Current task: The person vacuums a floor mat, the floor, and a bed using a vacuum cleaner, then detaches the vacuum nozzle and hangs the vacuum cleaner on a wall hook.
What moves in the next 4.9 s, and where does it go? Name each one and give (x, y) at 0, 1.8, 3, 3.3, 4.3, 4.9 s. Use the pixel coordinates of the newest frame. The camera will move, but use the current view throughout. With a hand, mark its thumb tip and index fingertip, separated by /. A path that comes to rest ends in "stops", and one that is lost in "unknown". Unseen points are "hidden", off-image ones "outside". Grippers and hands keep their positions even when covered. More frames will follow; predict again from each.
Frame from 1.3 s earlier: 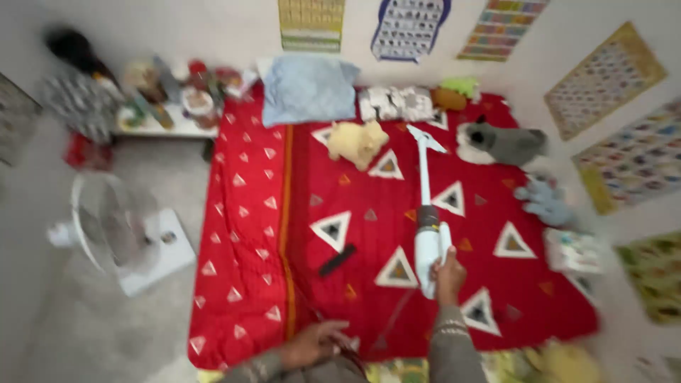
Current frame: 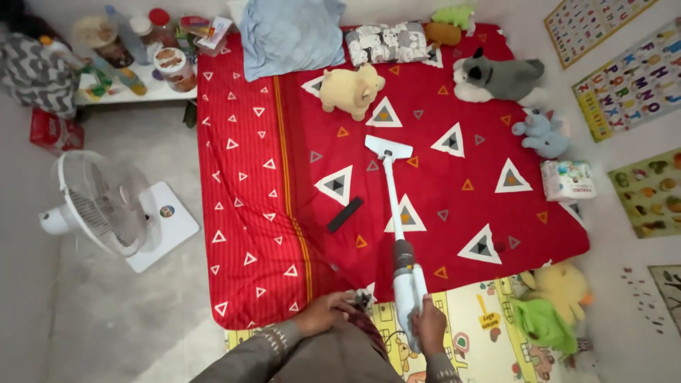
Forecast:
white stick vacuum cleaner: (403, 259) outside outside outside outside outside
left hand: (345, 315)/(354, 294) outside outside outside outside outside
right hand: (426, 295)/(416, 309) outside unknown

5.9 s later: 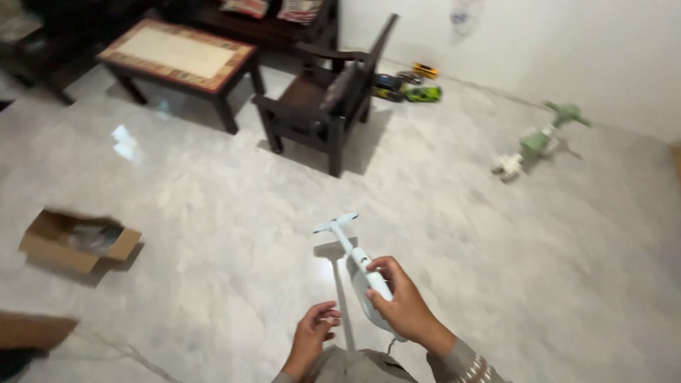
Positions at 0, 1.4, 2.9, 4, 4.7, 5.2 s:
white stick vacuum cleaner: (360, 268) (234, 136) (22, 126) outside outside outside
left hand: (327, 318)/(329, 303) (266, 138)/(263, 134) (13, 122)/outside outside outside outside
right hand: (366, 290)/(366, 268) (257, 120)/(244, 111) (26, 123)/(0, 128) outside outside outside

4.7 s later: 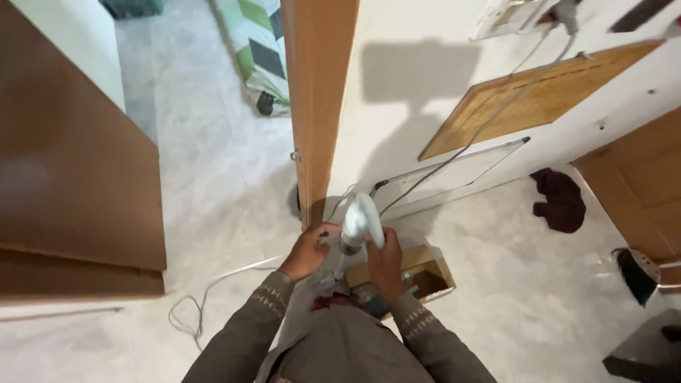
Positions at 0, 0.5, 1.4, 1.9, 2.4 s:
left hand: (324, 246)/(337, 229) (330, 249)/(339, 229) (343, 260)/(347, 236) (345, 257)/(343, 228) (335, 256)/(332, 226)
right hand: (368, 237)/(374, 235) (359, 231)/(368, 229) (352, 230)/(369, 218) (353, 236)/(374, 215) (350, 243)/(383, 213)

